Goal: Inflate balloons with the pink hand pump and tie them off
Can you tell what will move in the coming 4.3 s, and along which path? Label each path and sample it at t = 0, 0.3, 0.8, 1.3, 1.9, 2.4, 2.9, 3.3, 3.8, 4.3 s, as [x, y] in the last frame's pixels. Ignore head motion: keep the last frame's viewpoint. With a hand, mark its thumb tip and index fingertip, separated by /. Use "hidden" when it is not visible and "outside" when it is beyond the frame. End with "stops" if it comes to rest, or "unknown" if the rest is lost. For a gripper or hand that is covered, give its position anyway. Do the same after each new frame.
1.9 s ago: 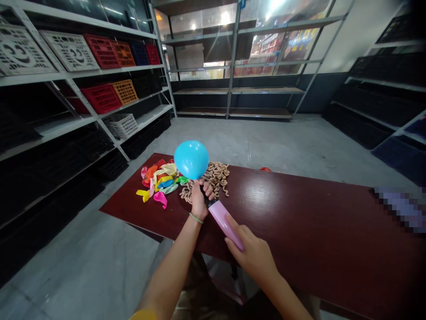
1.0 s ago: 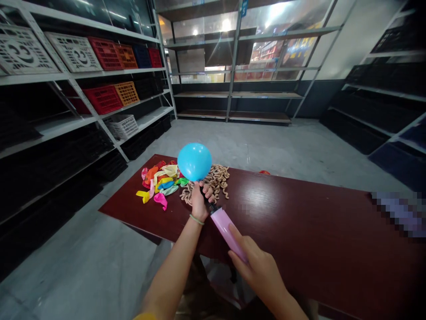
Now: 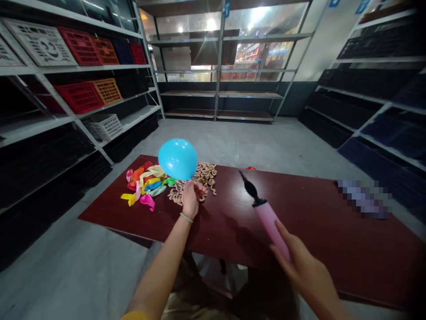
blue balloon: [178, 159] [213, 159] [212, 158] [225, 185] [232, 197] [229, 209] [227, 226] [229, 241] [217, 288] [208, 225]
pink hand pump: [268, 220] [266, 208] [265, 208] [269, 215] stops
left hand: [192, 179]/[195, 185] [204, 183]/[206, 189] [203, 182]/[205, 189] [202, 202]/[197, 212] [201, 209]/[195, 219] [187, 201]/[191, 209] [203, 208]/[202, 196] [194, 213]/[195, 212] [184, 223]/[184, 223] [186, 215]/[183, 216]
right hand: [275, 246]/[275, 222] [277, 227]/[273, 208] [269, 222]/[270, 205] [209, 206]/[196, 190] [204, 214]/[205, 207] [202, 207]/[202, 207] unknown

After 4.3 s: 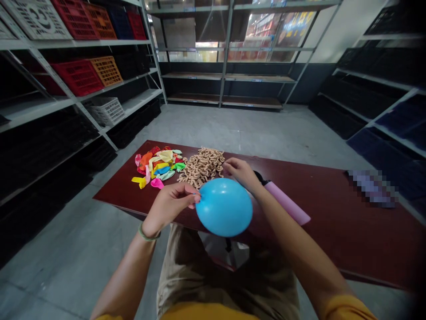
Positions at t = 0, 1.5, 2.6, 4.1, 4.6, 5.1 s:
blue balloon: [224, 207] [260, 203] [242, 168] [248, 199] [258, 220] [259, 221]
tan piece of string: hidden [243, 175] [248, 182] [241, 186] [241, 185] [233, 190]
left hand: [202, 197]/[199, 198] [239, 179]/[235, 182] [235, 188]/[233, 189] [242, 195]/[241, 196] [245, 197]/[242, 200] [245, 198]/[241, 204]
right hand: [222, 169]/[219, 171] [255, 172]/[250, 175] [262, 176]/[259, 180] [249, 174]/[246, 179] [245, 173]/[239, 174] [225, 184]/[222, 186]

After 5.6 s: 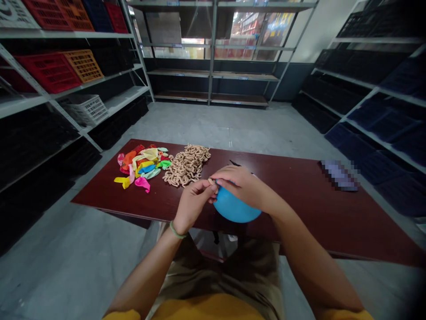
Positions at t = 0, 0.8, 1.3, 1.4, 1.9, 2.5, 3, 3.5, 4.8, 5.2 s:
blue balloon: [237, 201] [236, 176] [229, 176] [232, 177] [235, 178] [229, 172] [232, 171] [236, 166] [234, 174] [234, 175]
tan piece of string: [213, 181] [218, 184] [220, 185] [221, 184] [221, 185] [221, 183] [224, 182] [219, 181] [218, 186] [218, 186]
left hand: [218, 186]/[217, 193] [217, 182]/[219, 188] [221, 184]/[224, 191] [222, 184]/[224, 189] [222, 182]/[223, 187] [222, 184]/[222, 187] [224, 183]/[224, 183] [220, 182]/[218, 182] [213, 176]/[212, 176] [212, 175]/[210, 177]
right hand: [219, 179]/[212, 183] [221, 184]/[223, 187] [225, 186]/[227, 192] [225, 187]/[227, 193] [225, 188]/[225, 191] [222, 187]/[223, 189] [226, 182]/[229, 188] [225, 183]/[224, 183] [228, 192]/[229, 195] [227, 193]/[229, 197]

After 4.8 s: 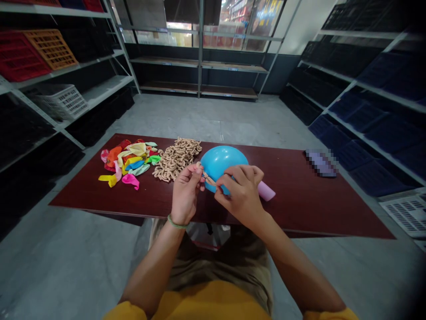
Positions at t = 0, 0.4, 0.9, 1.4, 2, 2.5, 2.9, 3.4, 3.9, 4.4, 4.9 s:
blue balloon: [224, 166] [224, 167] [221, 164] [218, 141] [234, 125] [236, 118] hidden hidden hidden hidden hidden
pink hand pump: [265, 190] [265, 190] [265, 190] [265, 190] [265, 190] [265, 190] [265, 190] [265, 190] [265, 190] [248, 173] [224, 180]
bright pink balloon: [130, 180] [130, 180] [130, 180] [130, 180] [130, 180] [130, 180] [130, 180] [134, 183] [183, 173] [205, 171] [176, 156]
tan piece of string: [208, 179] [209, 179] [207, 178] [210, 177] [215, 166] [224, 138] hidden hidden hidden hidden hidden
left hand: [203, 169]/[202, 170] [202, 168]/[201, 170] [199, 165]/[197, 169] [204, 168]/[202, 170] [195, 164]/[193, 165] [152, 171]/[153, 170] [118, 179]/[119, 178] [125, 186]/[134, 193] [181, 174]/[186, 171] [209, 174]/[208, 168] [184, 156]/[179, 154]
right hand: [219, 184]/[220, 187] [218, 186]/[220, 189] [219, 181]/[219, 185] [214, 172]/[208, 172] [221, 151]/[220, 155] [226, 131]/[230, 128] [168, 161]/[165, 159] [139, 181]/[138, 182] [192, 180]/[185, 178] [247, 182]/[253, 168] [230, 192]/[225, 177]

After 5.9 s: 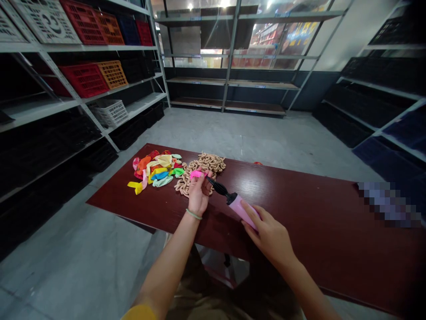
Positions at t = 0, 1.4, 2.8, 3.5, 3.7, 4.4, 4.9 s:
pink hand pump: [241, 208] [221, 211] [225, 216] [223, 215] [230, 225] [231, 224] [220, 216]
bright pink balloon: [197, 175] [185, 169] [188, 165] [187, 164] [182, 164] [183, 162] [185, 161]
left hand: [203, 174]/[201, 168] [197, 174]/[197, 179] stops
right hand: [247, 221]/[243, 202] [226, 226]/[226, 201] [231, 230]/[227, 208] [229, 230]/[226, 208] [240, 244]/[235, 221] [241, 243]/[236, 220] [227, 229]/[224, 207]

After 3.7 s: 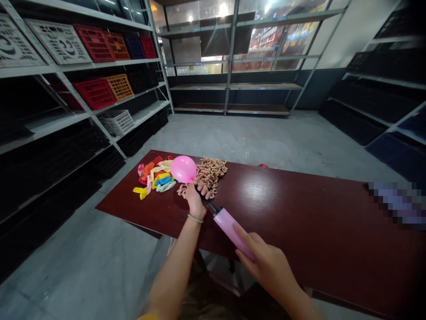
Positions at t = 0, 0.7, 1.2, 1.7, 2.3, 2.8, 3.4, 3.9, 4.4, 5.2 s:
pink hand pump: [230, 228] [231, 227] [220, 219] [230, 227] [237, 240] [234, 237] [222, 226] [224, 225] [241, 247] [231, 236]
bright pink balloon: [184, 169] [185, 167] [186, 167] [188, 167] [184, 167] [183, 167] [184, 167] [199, 163] [186, 166] [182, 165]
left hand: [197, 180]/[197, 183] [200, 180]/[199, 183] [198, 179]/[199, 183] [203, 181]/[204, 185] [198, 181]/[197, 184] [200, 181]/[198, 185] [201, 181]/[200, 185] [205, 182]/[205, 186] [201, 181]/[201, 185] [199, 180]/[200, 185]
right hand: [243, 249]/[236, 225] [243, 248]/[237, 224] [229, 234]/[225, 211] [241, 244]/[237, 221] [249, 260]/[243, 234] [247, 262]/[240, 236] [233, 245]/[229, 220] [233, 243]/[230, 219] [256, 265]/[248, 238] [241, 255]/[236, 229]

